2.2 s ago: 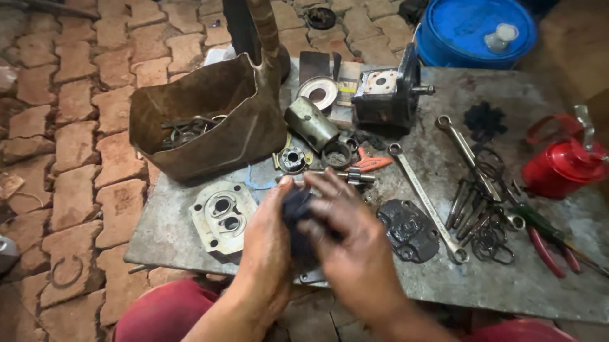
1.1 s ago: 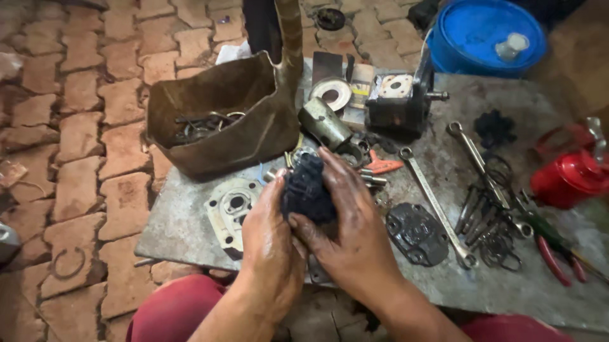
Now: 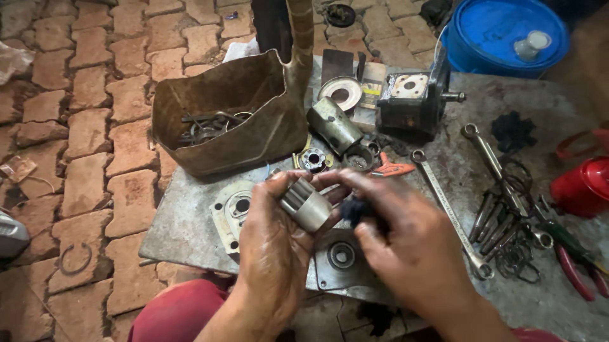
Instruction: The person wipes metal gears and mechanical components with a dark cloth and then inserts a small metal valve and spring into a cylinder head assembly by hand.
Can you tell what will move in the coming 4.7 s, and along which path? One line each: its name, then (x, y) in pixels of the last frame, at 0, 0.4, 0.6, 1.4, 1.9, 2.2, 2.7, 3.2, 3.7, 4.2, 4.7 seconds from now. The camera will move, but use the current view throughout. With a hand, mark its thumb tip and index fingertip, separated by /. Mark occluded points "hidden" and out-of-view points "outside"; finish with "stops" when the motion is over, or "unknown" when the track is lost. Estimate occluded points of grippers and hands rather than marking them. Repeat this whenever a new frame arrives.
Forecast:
dark cloth: (360, 211) (336, 213) (366, 195) (408, 206) (328, 254) (327, 250) (338, 222) (331, 226) (306, 213) (311, 234) (432, 186)
short gear shaft with metal sleeve: (304, 203) (305, 216) (320, 214) (304, 219) (298, 217) (282, 215) (297, 229) (305, 210) (301, 213) (297, 215) (295, 202)
left hand: (277, 174)/(306, 173) (299, 188)/(312, 190) (302, 180)/(317, 182) (279, 172)/(304, 194) (282, 175)/(300, 196) (253, 162)/(279, 184) (261, 179)/(293, 202) (265, 163)/(317, 178) (282, 172)/(339, 176) (279, 177)/(301, 194) (250, 162)/(297, 175)
right hand: (361, 230)/(346, 177) (327, 214)/(339, 201) (365, 188)/(374, 182) (384, 206)/(412, 183) (324, 262)/(329, 235) (337, 272)/(323, 245) (349, 241)/(337, 210) (315, 250)/(333, 201) (328, 260)/(308, 227) (326, 267)/(315, 239) (421, 185)/(431, 165)

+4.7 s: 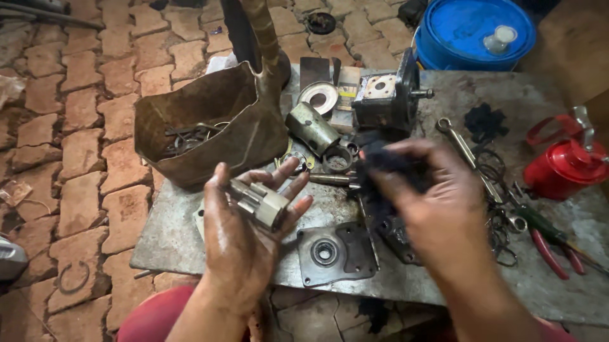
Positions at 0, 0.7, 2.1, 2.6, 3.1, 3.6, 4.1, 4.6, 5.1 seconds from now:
dark cloth: (388, 179) (298, 169) (382, 242) (399, 243) (403, 245) (387, 244) (375, 234) (341, 234) (346, 234)
short gear shaft with metal sleeve: (261, 203) (241, 207) (304, 224) (346, 254) (360, 263) (347, 258) stops
small silver bushing: (297, 164) (287, 166) (349, 206) (365, 203) (373, 201) (353, 208) (316, 220) hidden hidden
left hand: (219, 169)/(263, 179) (205, 174)/(241, 179) (314, 240)/(311, 209) (327, 273)/(336, 237) (340, 270)/(355, 235) (335, 260)/(328, 196) (314, 247)/(310, 200) (296, 231)/(297, 215) (350, 273)/(331, 222)
right hand: (378, 179)/(385, 160) (299, 176)/(294, 158) (358, 225)/(358, 215) (376, 224)/(374, 215) (383, 223)/(378, 214) (363, 224)/(361, 220) (368, 207)/(363, 197) (345, 248)/(338, 217) (347, 236)/(342, 224)

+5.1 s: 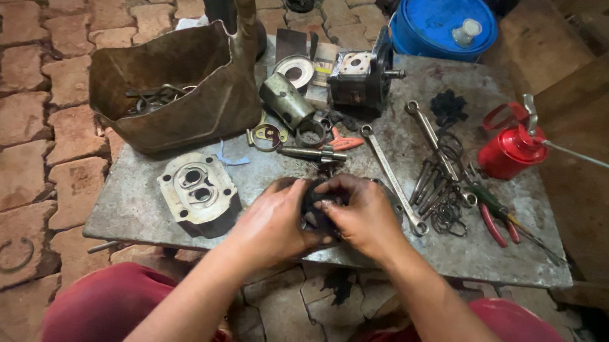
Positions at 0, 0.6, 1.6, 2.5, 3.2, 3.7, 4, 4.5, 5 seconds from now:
dark cloth: (322, 204) (347, 193) (360, 241) (374, 195) (365, 187) (336, 184) (361, 162) (353, 159) (328, 157)
short gear shaft with metal sleeve: (325, 221) (327, 215) (334, 216) (340, 220) stops
small silver bushing: hidden hidden (301, 181) (301, 181) (311, 176) (320, 171) (326, 168) (318, 167) (308, 189)
left hand: (324, 241)/(308, 193) (328, 231)/(311, 194) (323, 236)/(312, 193) (312, 214)/(304, 168) (301, 179)/(293, 159) (315, 169)/(329, 156) (309, 167)/(325, 153) (307, 168)/(317, 151) (329, 202)/(328, 168)
right hand: (323, 206)/(318, 195) (347, 199)/(343, 186) (361, 251)/(356, 231) (371, 209)/(374, 194) (365, 186)/(367, 171) (345, 187)/(348, 160) (368, 153)/(370, 138) (365, 150)/(358, 132) (328, 157)/(326, 147)

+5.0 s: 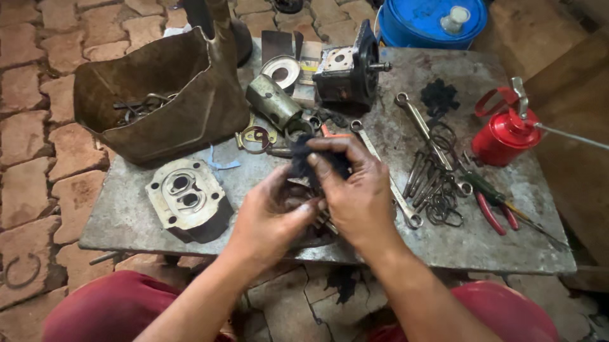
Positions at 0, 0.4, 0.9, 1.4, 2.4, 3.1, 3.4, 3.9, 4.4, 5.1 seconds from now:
dark cloth: (314, 160) (311, 182) (329, 155) (327, 174) (310, 183) (327, 175) (351, 170) (327, 185) (324, 176) (328, 156)
small silver bushing: (297, 193) (306, 189) (318, 185) (313, 188) hidden hidden (315, 175) (307, 182) (312, 189) (296, 168)
left hand: (318, 204)/(316, 171) (317, 207)/(311, 171) (311, 208)/(306, 165) (307, 209)/(300, 164) (311, 205)/(300, 174) (308, 201)/(306, 167) (314, 195)/(307, 166) (312, 201)/(300, 171) (306, 207)/(304, 183) (298, 177)/(295, 160)
right hand: (314, 160)/(312, 150) (313, 190)/(307, 167) (341, 145)/(338, 137) (334, 169)/(345, 163) (308, 182)/(308, 168) (316, 178)/(314, 156) (343, 168)/(336, 145) (325, 166)/(316, 153) (322, 165)/(308, 161) (329, 152)/(325, 138)

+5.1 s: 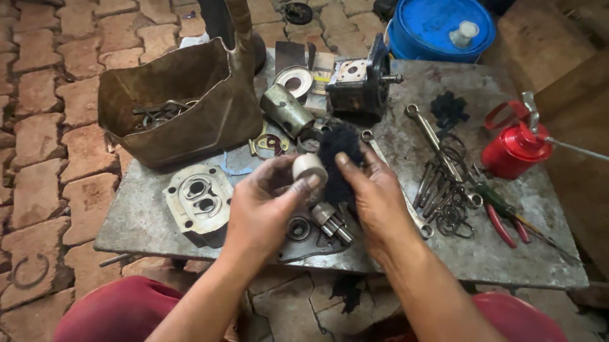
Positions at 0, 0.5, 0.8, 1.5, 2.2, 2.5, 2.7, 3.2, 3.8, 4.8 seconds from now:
dark cloth: (340, 160) (324, 165) (316, 177) (339, 155) (398, 188) (428, 191) (427, 192) (418, 197) (407, 195) (347, 157)
short gear shaft with metal sleeve: (330, 221) (330, 221) (330, 221) (330, 221) (330, 221) (330, 221) (330, 221) (344, 227) (305, 175) hidden
small silver bushing: (309, 171) (308, 171) (306, 171) (299, 170) (293, 173) (295, 189) stops
left hand: (312, 179)/(308, 163) (300, 170)/(316, 173) (307, 176)/(316, 174) (286, 168)/(306, 179) (293, 174)/(280, 163) (283, 193)/(277, 194) (280, 192)/(274, 198) (339, 243)/(347, 211) (301, 184)/(302, 153) (277, 179)/(275, 148)
right hand: (342, 155)/(337, 142) (330, 157)/(324, 147) (321, 168)/(317, 151) (338, 155)/(333, 144) (387, 192)/(392, 177) (417, 190)/(425, 176) (418, 192)/(423, 177) (408, 197)/(415, 180) (395, 196)/(402, 177) (344, 166)/(341, 152)

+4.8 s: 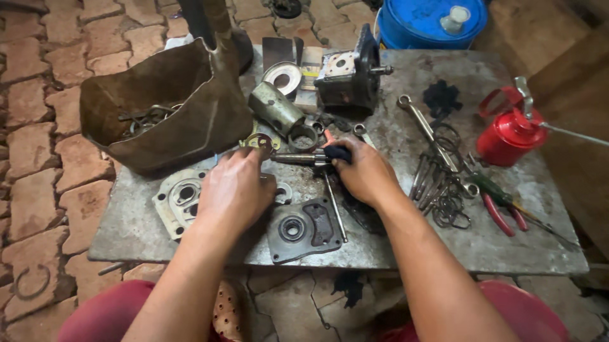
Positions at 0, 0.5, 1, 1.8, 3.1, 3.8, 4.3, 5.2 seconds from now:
dark cloth: (338, 154) (337, 155) (343, 143) (342, 145) (373, 154) (347, 178) (338, 178) (320, 184)
long steel gear shaft: (304, 159) (301, 161) (311, 167) (302, 161) (334, 162) (339, 158) (326, 157) (309, 160)
left hand: (265, 181)/(262, 150) (281, 160)/(271, 144) (284, 172)/(276, 156) (288, 177)/(281, 164) (329, 191)/(328, 208) (336, 197)/(326, 195) (334, 204)/(325, 208) (316, 222)/(308, 216)
right hand: (335, 163)/(332, 149) (326, 163)/(326, 152) (340, 145)/(337, 137) (325, 153)/(327, 149) (379, 108)/(364, 117) (353, 165)/(328, 159) (342, 164)/(317, 157) (298, 195)/(296, 193)

